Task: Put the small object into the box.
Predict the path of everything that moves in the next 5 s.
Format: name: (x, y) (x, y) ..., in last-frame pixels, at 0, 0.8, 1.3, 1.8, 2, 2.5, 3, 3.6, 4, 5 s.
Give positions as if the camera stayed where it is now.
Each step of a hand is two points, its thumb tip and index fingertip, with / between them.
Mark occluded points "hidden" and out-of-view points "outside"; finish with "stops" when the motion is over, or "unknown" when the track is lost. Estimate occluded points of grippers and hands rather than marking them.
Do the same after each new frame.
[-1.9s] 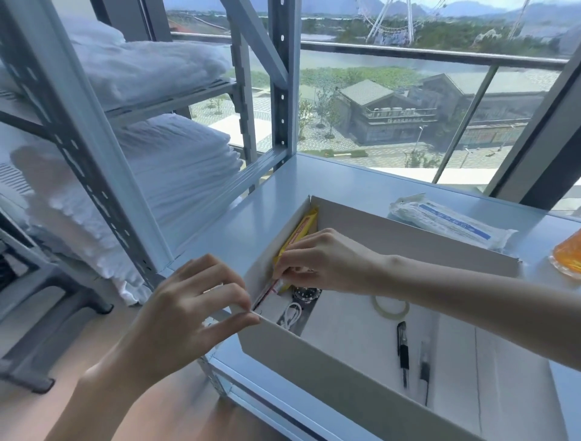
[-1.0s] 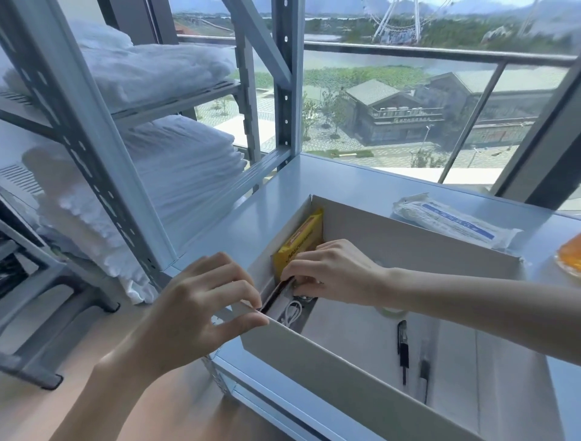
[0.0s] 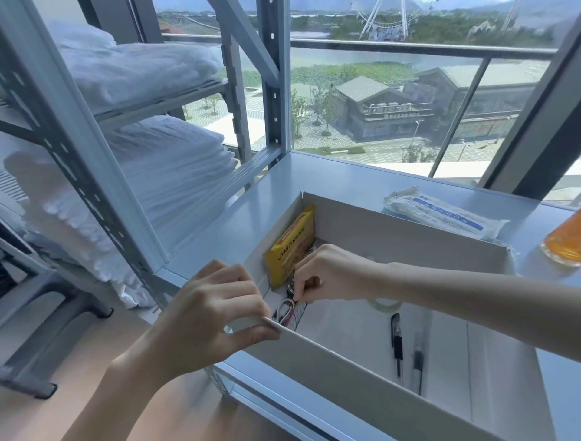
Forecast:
white cardboard box: (379, 320) (364, 297) (364, 297) (364, 297) (364, 297) (364, 297) (364, 297) (364, 297) (364, 297) (353, 275)
red and white sachet: (296, 314) (302, 291) stops
black face-wipe packet: hidden (500, 265) (500, 265) (473, 267) (477, 266) (517, 205) (369, 226) (276, 259) (271, 280) (259, 254)
left hand: (286, 325)/(265, 321) (544, 412)/(501, 378) outside/(529, 404) (536, 358)/(482, 362) (432, 313)/(394, 337) (347, 264)/(339, 271) (365, 210)/(346, 202) (273, 255)/(260, 254) (254, 263)/(255, 266) (478, 364)/(405, 338)
right hand: (300, 297)/(298, 298) (532, 330)/(508, 308) (525, 326)/(506, 298) (470, 281)/(481, 264) (478, 284)/(484, 267) (538, 219)/(540, 205) (396, 250)/(388, 226) (283, 235)/(278, 229) (270, 251)/(266, 251) (500, 368)/(487, 348)

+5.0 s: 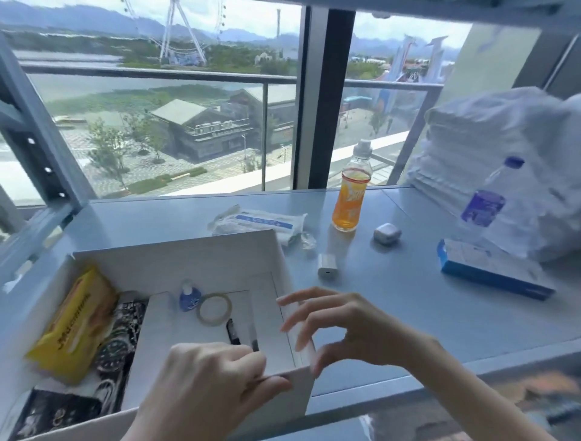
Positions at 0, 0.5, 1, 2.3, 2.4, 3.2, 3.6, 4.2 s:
white cardboard box: (168, 341) (154, 321) (155, 328) (149, 325) (149, 323) (148, 320) (138, 322) (164, 318)
white charger plug: (328, 266) (327, 265) (321, 248) (230, 290) (229, 289) (225, 286) stops
left hand: (287, 371)/(233, 381) (261, 340)/(209, 352) (285, 337)/(246, 353) (159, 314)/(120, 358) (161, 315)/(119, 358) (151, 319)/(100, 364) (211, 310)/(177, 350) (257, 304)/(227, 348)
right hand: (307, 359)/(300, 343) (321, 267)/(315, 255) (313, 263)/(313, 242) (231, 276)/(229, 285) (233, 277)/(232, 283) (223, 296)/(216, 305) (327, 219)/(320, 219) (379, 246)/(370, 235)

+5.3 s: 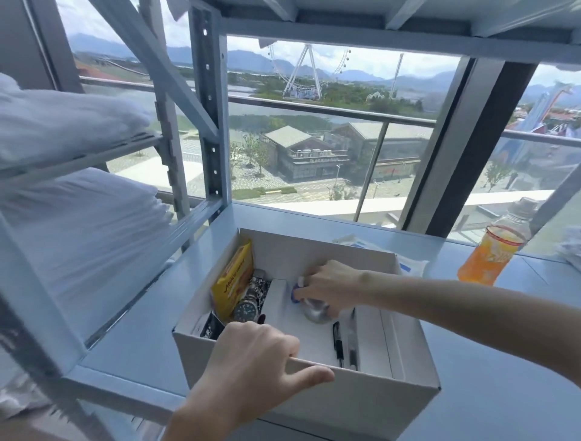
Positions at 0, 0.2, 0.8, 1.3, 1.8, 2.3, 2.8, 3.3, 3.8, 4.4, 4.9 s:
white cardboard box: (304, 332) (302, 328) (301, 328) (301, 328) (282, 318) (270, 329) (282, 316) (288, 317) (283, 315) (288, 324) (288, 324)
pack of surgical masks: (381, 254) (381, 254) (381, 254) (381, 254) (381, 254) (381, 254) (381, 254) (376, 258) (382, 238) (288, 259) (276, 246)
left hand: (335, 386)/(273, 359) (336, 382)/(275, 353) (332, 351)/(266, 357) (331, 355)/(266, 359) (252, 280)/(219, 310) (315, 399)/(286, 403) (261, 371)/(233, 367) (309, 333)/(276, 342) (289, 306)/(280, 318) (298, 254)/(274, 188) (273, 235)/(268, 219)
right hand: (325, 308)/(304, 297) (325, 302)/(296, 291) (319, 305)/(310, 284) (318, 308)/(319, 290) (359, 285)/(383, 318) (340, 311)/(369, 332) (314, 346)/(348, 351) (386, 282)/(389, 276) (424, 253)/(419, 246) (328, 257)/(330, 248) (363, 198)/(353, 188)

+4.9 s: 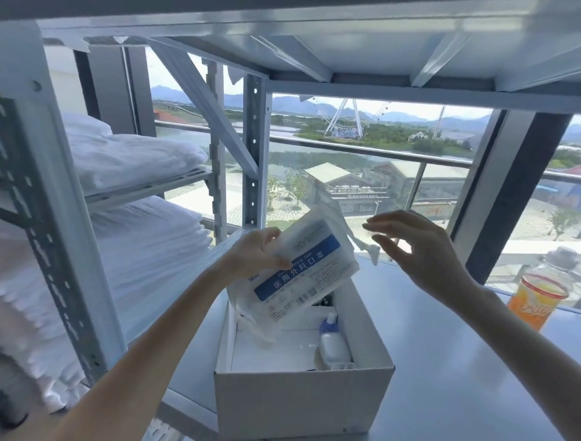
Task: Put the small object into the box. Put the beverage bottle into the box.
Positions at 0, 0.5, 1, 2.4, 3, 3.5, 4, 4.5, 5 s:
pack of surgical masks: (295, 273) (293, 273) (293, 260) (287, 274) (286, 275) (305, 283) stops
left hand: (293, 262)/(290, 248) (293, 263)/(287, 255) (292, 248)/(289, 234) (247, 242)/(255, 243) (257, 266)/(271, 253) (309, 263)/(311, 231) outside/(558, 369) outside outside
right hand: (372, 234)/(365, 225) (349, 242)/(344, 210) (323, 244)/(325, 235) (334, 292)/(327, 288) (324, 272)/(316, 260) (356, 278)/(351, 244) outside outside outside

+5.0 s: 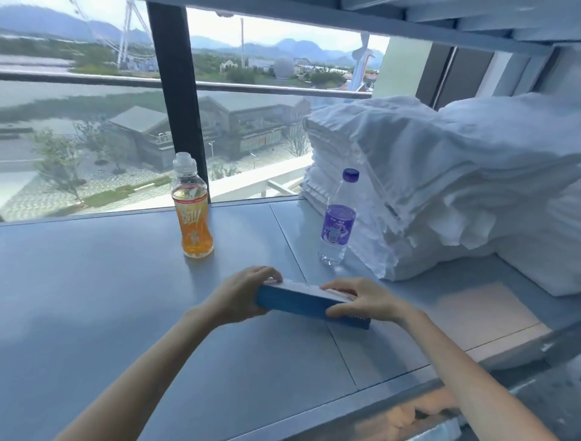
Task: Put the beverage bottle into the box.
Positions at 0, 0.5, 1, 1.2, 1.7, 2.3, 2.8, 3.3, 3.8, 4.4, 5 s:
blue and white Anker box: (313, 301) (75, 233) outside outside outside outside outside outside stops
left hand: (273, 308)/(283, 277) (6, 215)/outside outside outside outside outside outside outside (1, 274)/(17, 213) (202, 280)/(187, 251) (177, 288)/(155, 254)
right hand: (324, 314)/(317, 291) (118, 220)/(119, 205) outside outside outside outside outside outside (133, 250)/(134, 204) (186, 187)/(198, 145) (163, 177)/(178, 161)

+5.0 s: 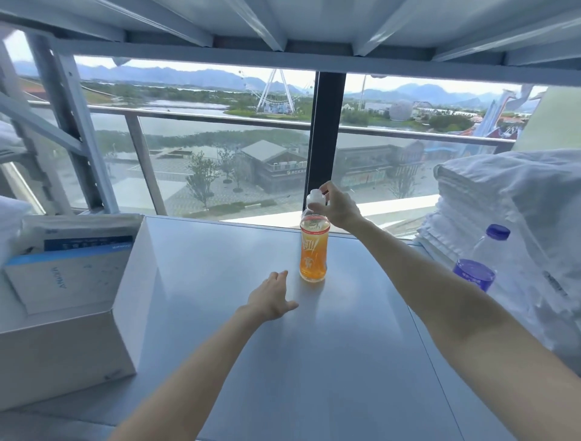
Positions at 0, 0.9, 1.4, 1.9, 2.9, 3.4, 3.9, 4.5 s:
orange drink bottle: (314, 239) (113, 194) (48, 248) (52, 276) (39, 283) stops
purple-label water bottle: (478, 268) (478, 268) (478, 268) (478, 268) (478, 268) (478, 268) (467, 275) (347, 286)
left hand: (298, 300)/(284, 266) (114, 240)/(101, 199) (13, 261)/(10, 229) (10, 278)/(10, 247) (115, 244)/(117, 211) (375, 340)/(364, 297) (388, 346)/(378, 314) (346, 330)/(329, 283)
right hand: (308, 205)/(321, 194) (45, 130)/(69, 105) outside outside/(18, 211) (206, 253)/(222, 213) (495, 304)/(521, 270) (459, 260)/(488, 236) (353, 271)/(352, 247)

